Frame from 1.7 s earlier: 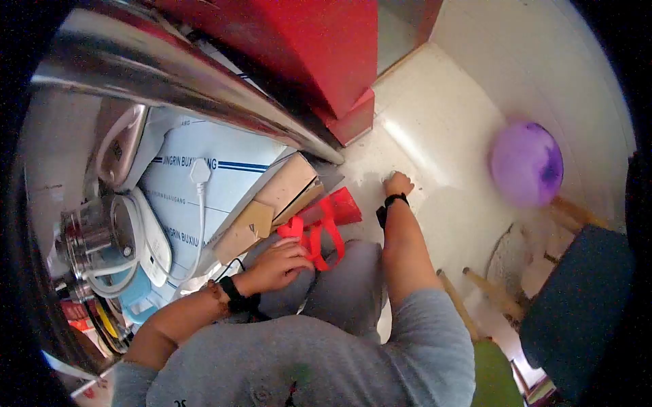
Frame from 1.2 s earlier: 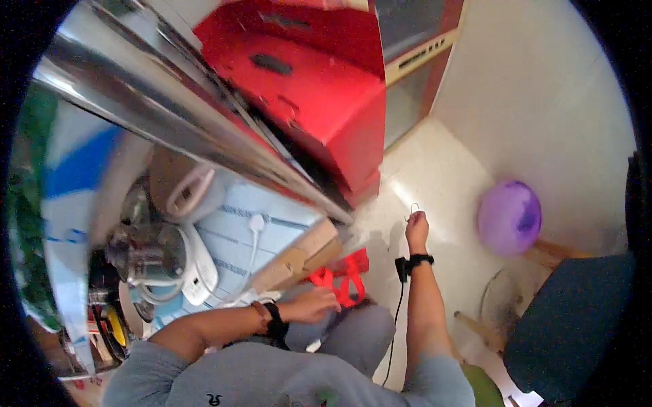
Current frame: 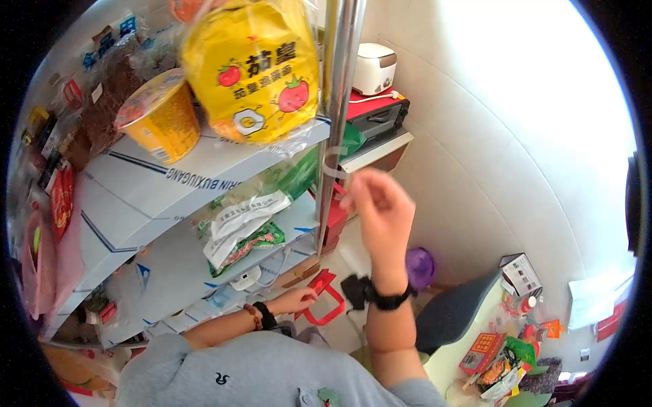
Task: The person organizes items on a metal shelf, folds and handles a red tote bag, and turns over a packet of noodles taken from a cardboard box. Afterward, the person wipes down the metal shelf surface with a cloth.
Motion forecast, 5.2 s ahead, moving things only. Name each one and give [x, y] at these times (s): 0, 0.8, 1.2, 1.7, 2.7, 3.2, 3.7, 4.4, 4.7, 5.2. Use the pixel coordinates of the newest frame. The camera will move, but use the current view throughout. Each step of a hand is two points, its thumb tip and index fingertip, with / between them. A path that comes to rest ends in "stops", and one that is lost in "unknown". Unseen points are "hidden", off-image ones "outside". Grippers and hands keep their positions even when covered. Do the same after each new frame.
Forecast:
red tote bag: [321, 285] [306, 289] [331, 259] [307, 287] [384, 211] [360, 188] [357, 156] [346, 180] [345, 171] [344, 180]
metal S-hook: [334, 165] [313, 83] [299, 67] [381, 51] [346, 72] hidden hidden hidden hidden hidden
left hand: [312, 304]/[315, 301] [308, 281]/[310, 273] [314, 281]/[317, 274] [306, 282]/[311, 274] [390, 198]/[389, 189] [391, 161]/[383, 136] [362, 102]/[368, 85] [337, 155]/[335, 147] [349, 151]/[339, 134] [345, 167]/[338, 155]
right hand: [354, 184]/[351, 177] [314, 103]/[313, 93] [302, 88]/[304, 74] [383, 62]/[376, 60] [349, 76]/[354, 91] [390, 155]/[381, 140] [358, 52]/[357, 48] [352, 83]/[348, 74] [341, 59]/[334, 52] [356, 98]/[348, 82]

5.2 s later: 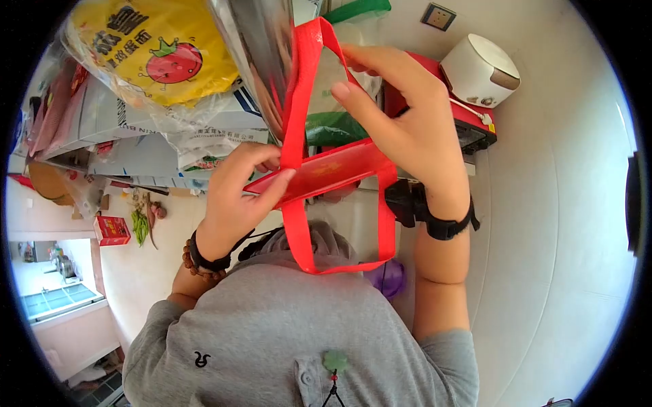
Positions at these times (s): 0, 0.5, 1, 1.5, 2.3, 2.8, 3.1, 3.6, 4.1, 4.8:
blue cloth: hidden hidden hidden hidden [206, 390] [214, 377] [314, 331] [461, 248] [503, 65] outside
left hand: [286, 172]/[279, 153] [256, 181]/[249, 172] [219, 242]/[220, 255] [219, 327]/[218, 338] [225, 336]/[235, 344] [216, 337]/[254, 351] [273, 305]/[297, 303] [418, 272]/[425, 252] [451, 169]/[448, 114] [432, 95]/[378, 29]
right hand: [345, 88]/[350, 54] [442, 194]/[452, 180] [363, 357]/[370, 359] [231, 389]/[242, 399] [202, 401]/[205, 398] [210, 394]/[226, 403] [331, 369]/[350, 369] [504, 250]/[513, 239] [549, 58]/[555, 42] outside

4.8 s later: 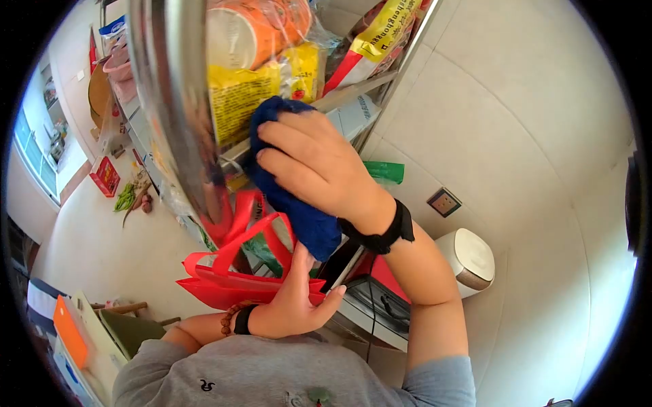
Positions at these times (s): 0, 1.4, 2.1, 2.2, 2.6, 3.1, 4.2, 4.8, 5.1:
red tote bag: [239, 287] [239, 287] [239, 287] [239, 287] [239, 287] [239, 287] [255, 285] stops
blue cloth: [290, 193] [376, 111] [347, 124] [339, 131] [309, 162] [323, 205] [281, 248] [279, 254] [276, 247]
left hand: [338, 287]/[313, 224] [371, 266]/[363, 217] [370, 289]/[384, 254] [367, 290]/[382, 256] [358, 295]/[376, 269] [349, 331]/[366, 326] [222, 252]/[169, 166] [225, 233]/[164, 185] [223, 227]/[163, 183]
right hand: [281, 171]/[267, 152] [390, 88]/[404, 78] [348, 136]/[349, 122] [337, 151]/[336, 135] [297, 202]/[297, 184] [361, 199]/[362, 173] [256, 194]/[256, 184] [248, 191]/[249, 185] [243, 193]/[245, 186]

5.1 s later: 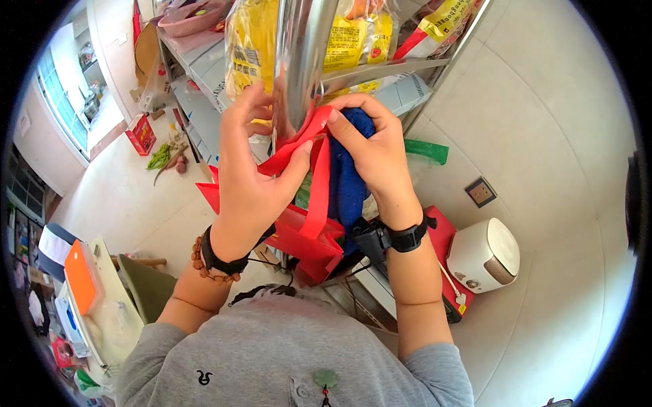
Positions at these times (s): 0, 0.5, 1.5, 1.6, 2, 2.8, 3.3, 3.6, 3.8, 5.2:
red tote bag: [301, 232] [305, 230] [289, 236] [289, 238] [315, 249] [317, 250] [298, 237] [297, 235] [288, 227] [294, 237]
metal S-hook: hidden hidden [340, 126] [332, 170] [351, 136] [350, 148] hidden hidden hidden [306, 97]
blue cloth: [348, 171] [362, 170] [354, 179] [364, 184] [373, 153] [372, 164] [354, 200] [349, 208] [349, 207] [341, 184]
left hand: [302, 142]/[261, 83] [294, 145]/[282, 135] [283, 157]/[272, 146] [287, 163]/[278, 148] [323, 198]/[322, 182] [317, 197]/[322, 187] [299, 125]/[301, 109] [286, 154]/[279, 143] [281, 156]/[269, 141] [286, 196]/[278, 186]
right hand: [328, 114]/[329, 111] [335, 127]/[340, 114] [342, 126]/[343, 110] [349, 147]/[343, 127] [374, 133]/[369, 109] [358, 148]/[361, 142] [330, 111]/[343, 124] [320, 145]/[316, 149] [328, 155]/[329, 147] [310, 152]/[317, 115]

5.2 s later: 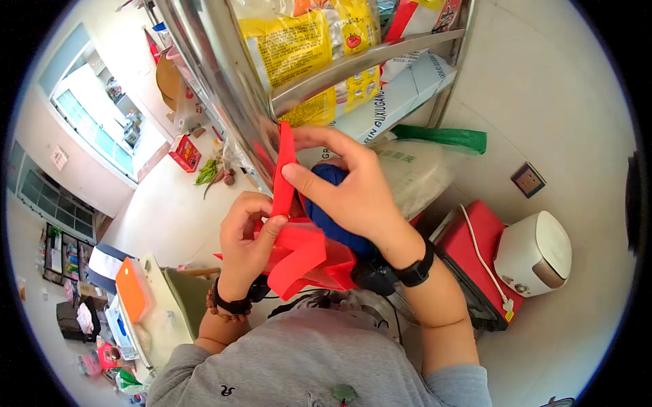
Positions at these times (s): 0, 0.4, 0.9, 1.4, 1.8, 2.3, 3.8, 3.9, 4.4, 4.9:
red tote bag: [304, 256] [303, 247] [310, 235] [310, 244] [296, 254] [283, 230] [287, 243] [283, 242] [281, 247] [286, 241]
metal S-hook: [275, 114] [275, 114] [275, 114] [274, 115] [280, 115] [289, 118] [285, 121] [283, 117] [291, 121] [317, 104]
blue cloth: [331, 203] [330, 185] [326, 182] [346, 176] [345, 196] [348, 201] [328, 220] [326, 220] [330, 220] [332, 206]
left hand: [285, 218]/[275, 209] [282, 215]/[273, 205] [280, 217]/[272, 209] [237, 206]/[231, 199] [223, 189]/[215, 184] [236, 155]/[223, 170] [271, 193]/[259, 191] [270, 190]/[259, 189] [264, 193]/[257, 189] [277, 194]/[269, 177]
right hand: [290, 173]/[295, 130] [297, 182]/[306, 151] [296, 148]/[291, 130] [308, 139]/[304, 134] [312, 145]/[301, 153] [313, 143]/[308, 163] [291, 167]/[292, 135] [293, 163]/[291, 133] [300, 149]/[301, 140] [322, 116]/[321, 112]

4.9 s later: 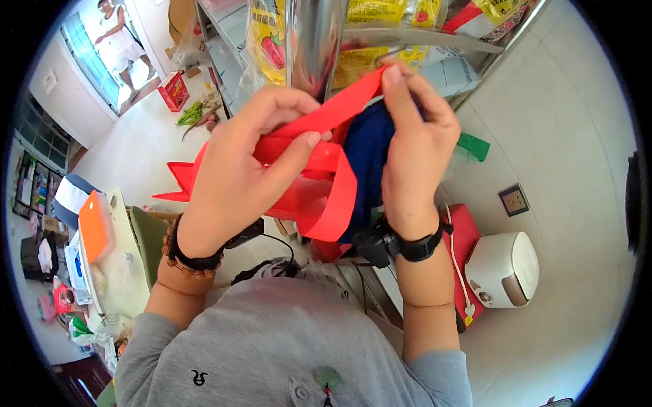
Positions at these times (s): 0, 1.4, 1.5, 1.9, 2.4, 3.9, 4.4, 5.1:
red tote bag: [295, 191] [236, 149] [234, 141] [213, 156] [277, 195] [291, 200] stops
metal S-hook: [387, 56] [375, 106] [391, 64] [361, 29] [347, 61] hidden hidden hidden
blue cloth: [367, 163] [412, 151] [412, 158] [400, 116] [344, 181] [350, 242] [412, 326] [212, 233]
left hand: [314, 133]/[311, 112] [359, 117]/[360, 70] [372, 118]/[388, 68] [330, 95]/[347, 66] [278, 151]/[279, 143] [228, 218]/[232, 208] [194, 144]/[177, 120] [197, 136]/[207, 127]
right hand: [389, 70]/[383, 66] [381, 109]/[390, 115] [374, 110]/[388, 120] [366, 75]/[379, 87] [339, 103]/[348, 106] [327, 263]/[326, 239] [480, 380]/[484, 387] [173, 277]/[197, 272]

